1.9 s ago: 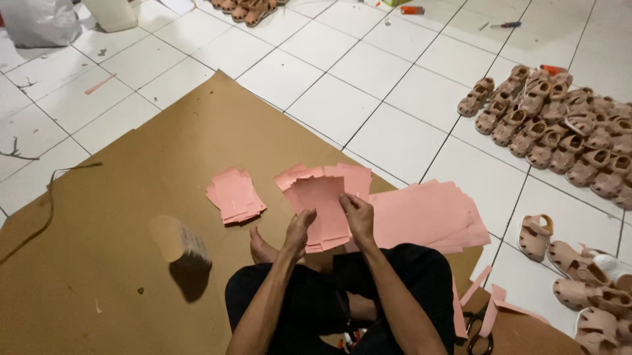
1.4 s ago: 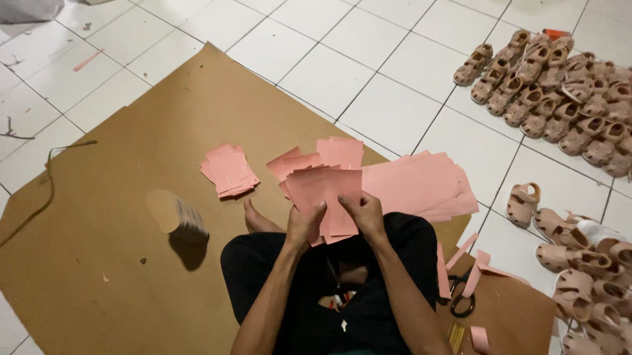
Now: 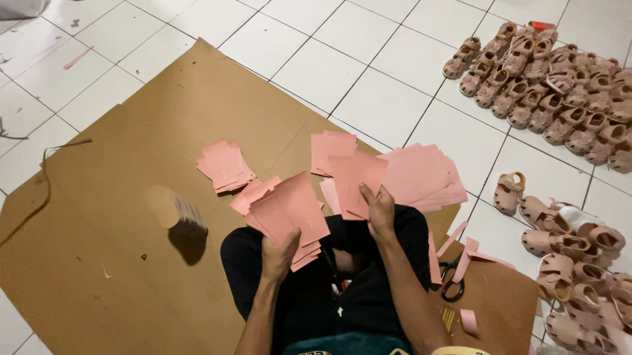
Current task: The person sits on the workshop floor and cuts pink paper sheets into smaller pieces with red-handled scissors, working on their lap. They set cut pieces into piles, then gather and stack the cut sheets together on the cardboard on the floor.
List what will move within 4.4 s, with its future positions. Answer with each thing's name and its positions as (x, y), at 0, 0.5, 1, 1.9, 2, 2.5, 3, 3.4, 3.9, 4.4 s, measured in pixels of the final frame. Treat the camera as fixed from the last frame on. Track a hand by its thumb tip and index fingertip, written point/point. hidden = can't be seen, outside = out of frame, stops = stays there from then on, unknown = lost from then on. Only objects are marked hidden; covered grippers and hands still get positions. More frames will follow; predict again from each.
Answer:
stack of cut pink paper pieces: (288, 215) (304, 193) (313, 189) (296, 196) (295, 196) (294, 194) (294, 194) (278, 193) (279, 201) (271, 209)
cut pink paper piece: hidden hidden hidden hidden hidden (337, 177) (335, 181) (360, 150) (339, 149) hidden
cut pink paper piece: hidden hidden hidden hidden hidden hidden hidden (295, 185) (317, 193) (341, 147)
left hand: (296, 230)/(296, 233) (307, 204)/(308, 202) (312, 193)/(313, 189) (296, 198)/(304, 190) (296, 198)/(305, 191) (305, 204)/(305, 195) (303, 204)/(298, 194) (283, 208)/(273, 193) (289, 208)/(289, 200) (272, 213)/(276, 211)
right hand: (362, 184)/(361, 180) (326, 188)/(331, 184) (331, 190)/(331, 191) (332, 188)/(325, 188) (331, 188)/(325, 189) (337, 182)/(333, 180) (337, 183)/(333, 182) (358, 151)/(358, 147) (325, 192)/(325, 197) (345, 142)/(345, 144)

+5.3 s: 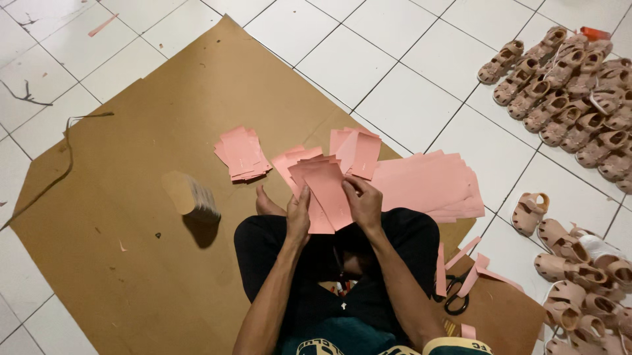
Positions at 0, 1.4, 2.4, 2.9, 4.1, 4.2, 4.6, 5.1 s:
stack of cut pink paper pieces: (321, 192) (324, 200) (314, 191) (317, 201) (304, 194) (310, 192) (291, 190) (338, 205)
left hand: (305, 188)/(314, 187) (304, 195)/(315, 188) (298, 191)/(306, 185) (297, 192)/(311, 185) (281, 191)/(272, 182) (288, 191)/(296, 183) (297, 197)/(302, 197) (334, 218)/(336, 220)
right hand: (345, 183)/(348, 178) (325, 193)/(334, 180) (319, 187)/(328, 164) (321, 191)/(335, 171) (370, 146)/(398, 139) (341, 171)/(354, 161) (357, 181)/(358, 174) (342, 208)/(341, 201)

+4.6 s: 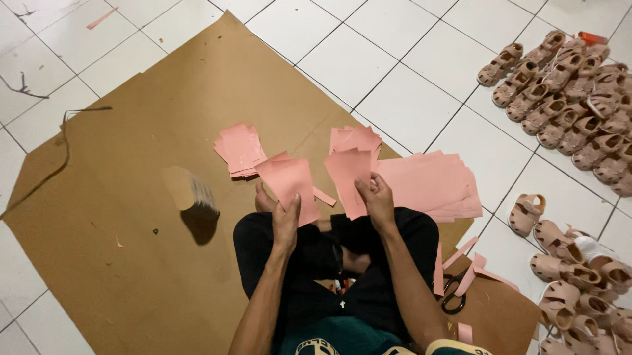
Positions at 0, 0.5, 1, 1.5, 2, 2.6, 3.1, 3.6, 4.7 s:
stack of cut pink paper pieces: (291, 187) (338, 204) (462, 170) (430, 187) stops
stack of cut pink paper pieces: (240, 149) (240, 149) (240, 149) (240, 149) (241, 150) (250, 155) (259, 145) (298, 176) (293, 199)
left hand: (297, 194)/(302, 195) (334, 216)/(335, 218) (302, 214)/(311, 218) (291, 188)/(296, 191) (248, 153)/(215, 160) (258, 165)/(236, 161) (265, 148)/(256, 149) (296, 185)/(304, 181) (284, 200)/(291, 191)
right hand: (358, 180)/(359, 173) (342, 206)/(340, 200) (464, 172)/(467, 163) (409, 197)/(424, 190) (391, 203)/(399, 199) (310, 180)/(317, 171) (254, 149)/(270, 150) (307, 183)/(321, 166) (328, 182)/(330, 174)

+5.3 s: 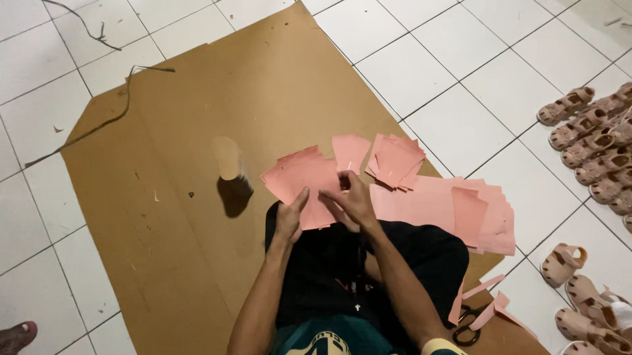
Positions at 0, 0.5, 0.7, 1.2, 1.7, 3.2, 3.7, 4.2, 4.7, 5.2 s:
stack of cut pink paper pieces: (301, 185) (313, 184) (307, 184) (301, 185) (327, 179) (332, 192) (324, 192) (302, 190) (320, 191) (315, 188)
left hand: (306, 190)/(309, 183) (319, 192)/(317, 180) (313, 191)/(314, 182) (302, 192)/(298, 182) (324, 185)/(332, 185) (318, 184)/(313, 175) (322, 186)/(310, 174) (299, 191)/(302, 187) (314, 190)/(321, 187) (310, 186)/(315, 185)
right hand: (326, 190)/(338, 179) (353, 189)/(354, 178) (363, 176)/(363, 171) (343, 165)/(357, 154) (332, 199)/(342, 187) (347, 193)/(354, 170) (363, 187)/(358, 177) (372, 178)/(375, 173) (337, 194)/(349, 188) (371, 181)/(366, 188)

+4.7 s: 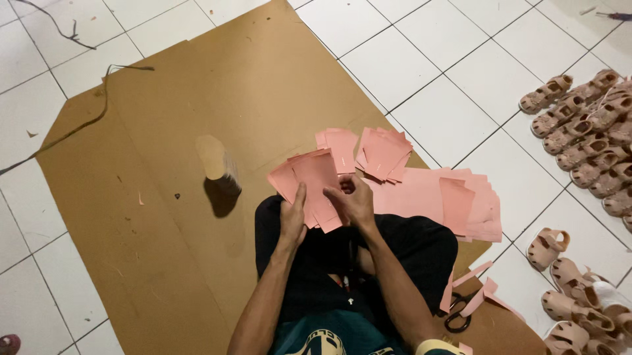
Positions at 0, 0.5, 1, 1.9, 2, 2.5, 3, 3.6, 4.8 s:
stack of cut pink paper pieces: (308, 187) (303, 185) (310, 191) (314, 196) (316, 197) (274, 188) (304, 191) (318, 193) (307, 185)
left hand: (302, 187)/(309, 183) (298, 183)/(303, 182) (299, 187)/(312, 183) (301, 185)/(312, 185) (306, 184)/(314, 187) (254, 182)/(254, 176) (299, 187)/(302, 182) (314, 188)/(302, 175) (308, 191)/(304, 180)
right hand: (325, 190)/(337, 184) (359, 176)/(354, 183) (319, 206)/(335, 179) (329, 206)/(326, 182) (338, 199)/(335, 185) (378, 158)/(383, 153) (311, 195)/(318, 170) (332, 178)/(335, 177) (330, 180)/(339, 171)

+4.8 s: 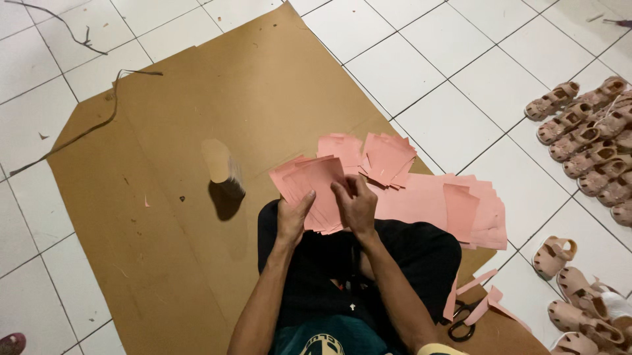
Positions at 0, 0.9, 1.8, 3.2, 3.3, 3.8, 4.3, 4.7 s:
stack of cut pink paper pieces: (311, 189) (314, 195) (307, 191) (308, 187) (306, 185) (281, 184) (289, 184) (286, 181)
left hand: (311, 196)/(307, 185) (309, 209)/(316, 207) (310, 197)/(311, 188) (310, 191)/(310, 180) (308, 193)/(301, 179) (285, 193)/(278, 179) (291, 192)/(287, 180) (290, 189)/(288, 176)
right hand: (334, 185)/(343, 176) (331, 192)/(338, 186) (356, 182)/(360, 172) (332, 187)/(335, 182) (338, 184)/(336, 181) (370, 154)/(360, 155) (322, 179)/(327, 175) (350, 173)/(350, 172)

